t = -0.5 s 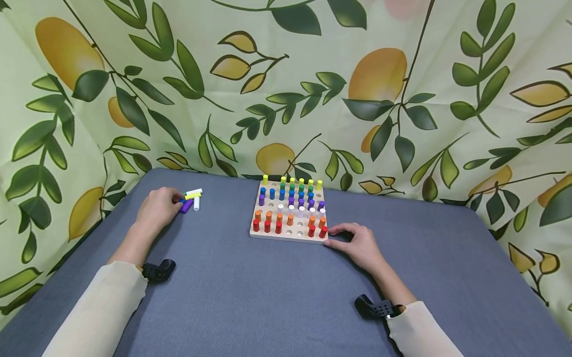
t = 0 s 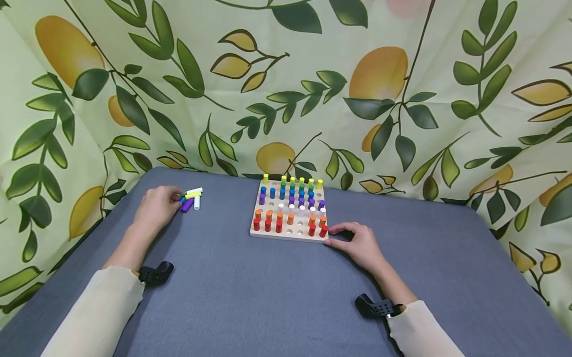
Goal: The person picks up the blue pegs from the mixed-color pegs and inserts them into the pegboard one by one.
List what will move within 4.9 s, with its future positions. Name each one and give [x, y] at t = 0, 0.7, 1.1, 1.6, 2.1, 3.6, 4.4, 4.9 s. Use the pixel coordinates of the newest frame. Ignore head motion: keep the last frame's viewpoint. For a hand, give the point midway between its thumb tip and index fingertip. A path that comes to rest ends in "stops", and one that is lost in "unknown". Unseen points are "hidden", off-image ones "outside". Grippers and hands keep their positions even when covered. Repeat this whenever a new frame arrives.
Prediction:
blue peg: [182, 199] [210, 195] [237, 190] [279, 181] [314, 184] [320, 192] [322, 197] [322, 197]
left hand: [182, 197] [211, 196] [241, 188] [283, 179] [318, 182] [325, 192] [325, 196] [308, 193]

